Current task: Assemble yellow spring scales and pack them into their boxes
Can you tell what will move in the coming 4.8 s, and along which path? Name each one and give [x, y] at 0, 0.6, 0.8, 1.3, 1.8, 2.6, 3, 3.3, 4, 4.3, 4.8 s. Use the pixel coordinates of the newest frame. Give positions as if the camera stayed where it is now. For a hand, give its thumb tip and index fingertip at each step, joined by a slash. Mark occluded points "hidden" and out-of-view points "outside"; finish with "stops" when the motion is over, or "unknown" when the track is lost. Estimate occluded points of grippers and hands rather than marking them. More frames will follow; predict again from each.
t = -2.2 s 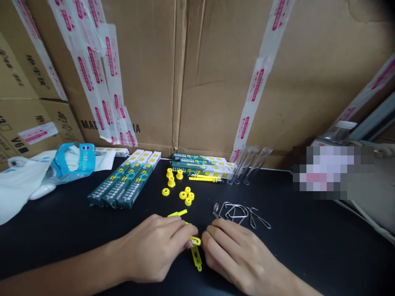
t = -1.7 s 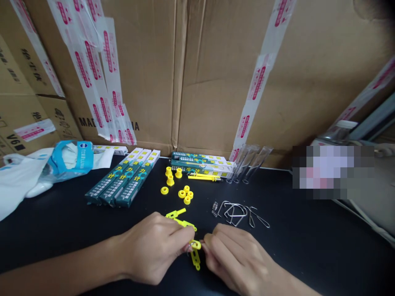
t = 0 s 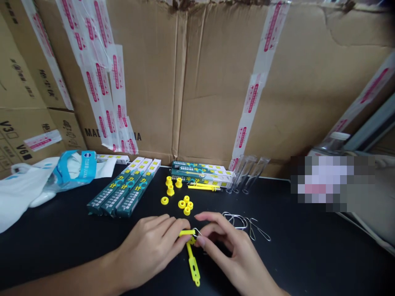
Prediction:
yellow scale rod with spring and cap: [186, 233] [181, 217] [180, 210] [178, 217] [166, 229] [176, 219] [173, 218] [171, 217] [177, 228] [176, 228] [180, 231]
metal wire hook: [199, 234] [210, 221] [210, 226] [201, 244] [162, 277] hidden hidden hidden hidden hidden hidden
yellow slotted hanger piece: [185, 237] [185, 237] [185, 237] [185, 237] [185, 237] [185, 237] [185, 237] [185, 237] [193, 235] [199, 229] [201, 234]
left hand: [188, 234]/[188, 232] [180, 221]/[178, 207] [178, 211]/[176, 198] [172, 197]/[174, 199] [173, 195]/[180, 192] [178, 222]/[184, 216] [179, 222]/[183, 220] [180, 219]/[182, 220] [185, 229]/[187, 228] [185, 231]/[186, 226] [185, 232]/[189, 233]
right hand: [199, 237]/[194, 223] [211, 221]/[202, 215] [208, 223]/[199, 217] [198, 242]/[189, 235] [197, 250]/[188, 255] [218, 213]/[211, 212] [214, 220]/[218, 239] [211, 232]/[198, 224] [205, 240]/[194, 235] [209, 235]/[196, 226] [201, 235]/[198, 234]

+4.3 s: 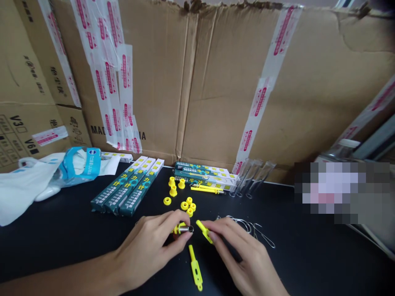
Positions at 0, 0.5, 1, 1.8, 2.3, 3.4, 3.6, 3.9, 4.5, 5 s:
yellow scale rod with spring and cap: [179, 229] [184, 232] [185, 228] [180, 227] [183, 226] [178, 228] [179, 227] [177, 230] [179, 232] [137, 231]
yellow slotted hanger piece: [205, 231] [209, 236] [205, 242] [206, 231] [207, 230] [207, 233] [209, 234] [208, 233] [204, 240] [201, 245]
left hand: [188, 232]/[189, 228] [189, 234]/[192, 235] [173, 226]/[186, 227] [185, 227]/[188, 230] [183, 225]/[188, 227] [185, 230]/[189, 228] [186, 229]/[190, 228] [186, 228]/[187, 230] [182, 232]/[187, 231] [188, 234]/[188, 235]
right hand: [213, 238]/[200, 228] [205, 238]/[202, 236] [201, 245]/[198, 241] [206, 232]/[200, 230] [208, 230]/[203, 229] [209, 229]/[201, 231] [209, 228]/[202, 230] [206, 227]/[202, 229] [196, 238]/[206, 244] [195, 243]/[206, 250]

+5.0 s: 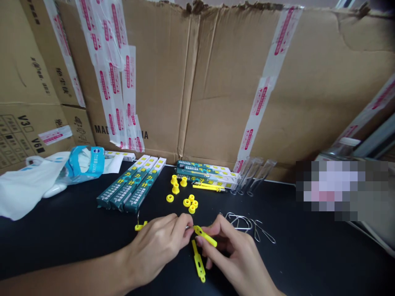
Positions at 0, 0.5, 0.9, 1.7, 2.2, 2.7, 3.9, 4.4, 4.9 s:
yellow scale rod with spring and cap: [142, 226] [142, 228] [142, 229] [145, 227] [142, 233] [145, 228] [147, 226] [144, 231] [139, 235]
left hand: [191, 229]/[191, 230] [187, 229]/[192, 232] [190, 233]/[194, 232] [191, 236]/[193, 241] [194, 241]/[196, 245] [195, 242]/[197, 238] [191, 233]/[190, 245] [188, 234]/[189, 246] [190, 235]/[187, 251]
right hand: [198, 237]/[208, 244] [197, 240]/[206, 247] [198, 241]/[206, 249] [203, 240]/[208, 251] [203, 241]/[204, 248] [201, 234]/[204, 240] [203, 238]/[199, 243] [202, 241]/[198, 248] [209, 248]/[197, 262]

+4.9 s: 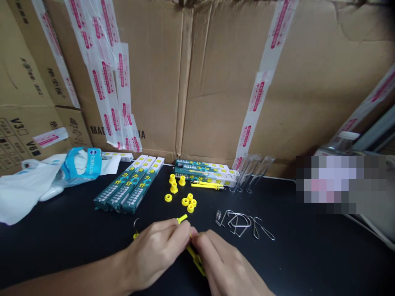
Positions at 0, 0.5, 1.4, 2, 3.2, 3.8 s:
yellow scale rod with spring and cap: [136, 236] [179, 228] [180, 226] [153, 219] [135, 229] [136, 223]
metal wire hook: [136, 224] [138, 216] [151, 205] [148, 208] [135, 219] [136, 216]
yellow slotted hanger piece: [205, 236] [206, 233] [202, 234] [208, 230] [198, 234] [193, 223]
left hand: [188, 234]/[185, 251] [194, 227]/[193, 224] [188, 227]/[199, 217] [190, 229]/[200, 223] [199, 238]/[198, 235] [189, 224]/[189, 232]
right hand: [208, 247]/[196, 262] [202, 233]/[198, 239] [197, 238]/[195, 235] [208, 229]/[202, 232] [205, 235]/[201, 236] [229, 204]/[221, 201]

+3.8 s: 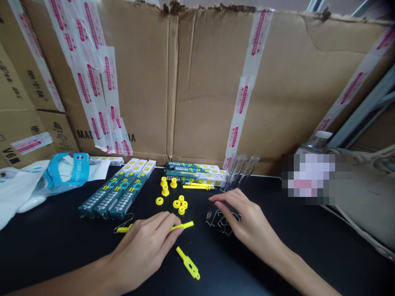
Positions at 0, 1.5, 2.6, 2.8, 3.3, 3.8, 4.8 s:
yellow scale rod with spring and cap: [125, 229] [126, 230] [123, 234] [123, 235] [121, 236] [120, 237] [176, 234]
metal wire hook: [124, 222] [124, 223] [124, 224] [123, 225] [122, 226] [122, 227] [130, 231]
yellow slotted hanger piece: [183, 226] [185, 230] [185, 233] [185, 231] [185, 227] [185, 226] [197, 221]
clear plastic tube: [247, 173] [247, 173] [247, 173] [249, 173] [280, 173] [225, 207] [218, 214]
left hand: [179, 227]/[179, 235] [179, 234]/[181, 240] [179, 235]/[183, 239] [176, 235]/[185, 235] [177, 230]/[185, 232] [177, 229]/[185, 233] [171, 240]/[188, 229]
right hand: [218, 204]/[211, 202] [196, 235]/[198, 236] [258, 178]/[266, 172] [242, 181]/[251, 171] [257, 173]/[257, 173] [200, 223]/[199, 212] [195, 228]/[194, 215]

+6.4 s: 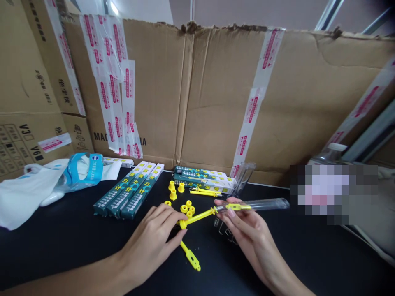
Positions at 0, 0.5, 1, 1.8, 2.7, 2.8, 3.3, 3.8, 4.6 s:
yellow scale rod with spring and cap: [199, 217] [186, 231] [198, 220] [209, 225] [209, 223] [209, 222] [199, 214] [192, 213] [191, 216]
yellow slotted hanger piece: [238, 207] [224, 218] [237, 208] [254, 213] [252, 215] [252, 214] [243, 208] [234, 216] [231, 226]
clear plastic tube: [253, 206] [235, 214] [247, 206] [228, 220] [225, 219] [225, 219] [214, 212] [209, 214] [208, 220]
left hand: [181, 228]/[188, 223] [185, 237]/[190, 226] [183, 234]/[189, 224] [186, 235]/[192, 223] [185, 234]/[191, 224] [187, 238]/[190, 224] [185, 220]/[185, 216] [179, 214]/[180, 211] [176, 215]/[180, 215]
right hand: [230, 209]/[228, 201] [212, 226]/[210, 216] [225, 212]/[222, 203] [211, 229]/[204, 220] [207, 229]/[208, 217] [207, 230]/[207, 217] [233, 208]/[224, 197] [227, 220]/[220, 202] [223, 229]/[215, 218]

